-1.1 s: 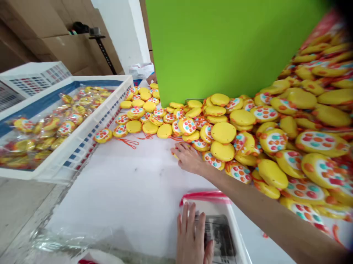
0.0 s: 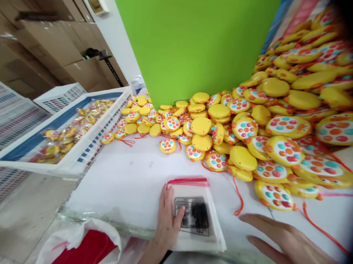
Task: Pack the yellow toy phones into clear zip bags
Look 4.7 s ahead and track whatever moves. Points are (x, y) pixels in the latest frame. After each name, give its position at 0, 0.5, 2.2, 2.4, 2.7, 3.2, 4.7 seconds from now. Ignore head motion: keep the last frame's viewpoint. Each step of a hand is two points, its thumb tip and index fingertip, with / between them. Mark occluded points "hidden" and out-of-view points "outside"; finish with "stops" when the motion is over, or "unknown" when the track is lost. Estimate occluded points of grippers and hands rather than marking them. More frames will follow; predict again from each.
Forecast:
yellow toy phone: (168, 146) (167, 147) (189, 191) (199, 194) (209, 181) (212, 161) (219, 200)
clear plastic bag with black print: (194, 214) (194, 214) (194, 214) (194, 214) (194, 214) (194, 214) (209, 227)
left hand: (179, 206)/(172, 188) (193, 206)/(183, 187) (189, 194)/(180, 188) (197, 198)/(190, 190) (201, 185)/(197, 173) (201, 226)/(198, 205) (206, 206)/(212, 202)

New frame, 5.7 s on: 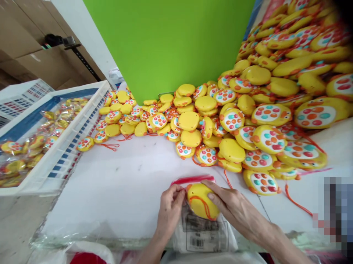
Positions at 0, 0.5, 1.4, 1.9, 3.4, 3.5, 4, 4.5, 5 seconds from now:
yellow toy phone: (203, 201) (205, 232) (205, 227) (204, 227) hidden hidden hidden hidden hidden
yellow toy phone: (232, 150) (232, 150) (232, 150) (232, 150) (232, 150) (232, 150) (224, 165) (195, 168) (209, 185)
thin pink peel-off strip: hidden (193, 191) (217, 193) (248, 208) (253, 209) stops
left hand: (187, 188)/(188, 195) (187, 190)/(188, 195) (183, 195)/(188, 201) (185, 197)/(188, 201) (137, 164)/(141, 163) (191, 162)/(193, 161) (218, 166)/(216, 157) (177, 180)/(175, 169) (197, 203)/(201, 200)
right hand: (210, 192)/(200, 185) (195, 202)/(199, 209) (238, 197)/(236, 197) (266, 223)/(260, 212) (243, 189)/(237, 179) (235, 195)/(229, 185) (247, 195)/(244, 182) (205, 175)/(200, 158) (213, 182)/(213, 174)

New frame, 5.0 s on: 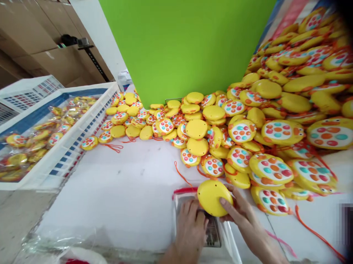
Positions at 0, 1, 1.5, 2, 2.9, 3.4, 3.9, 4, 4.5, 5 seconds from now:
yellow toy phone: (215, 198) (227, 225) (227, 224) (228, 223) (198, 184) stops
clear plastic bag with black print: (205, 227) (203, 231) (202, 233) (203, 235) (208, 239) (207, 237) (209, 236) (210, 236) (210, 238) (207, 236)
left hand: (201, 216)/(205, 214) (198, 219)/(202, 207) (198, 216)/(201, 216) (202, 215)/(206, 212) (203, 218)/(209, 219) (203, 219)/(209, 220) (201, 218)/(207, 223) (201, 218)/(206, 223) (197, 220)/(202, 213) (202, 222)/(201, 216)
right hand: (221, 196)/(219, 187) (237, 226)/(232, 213) unknown

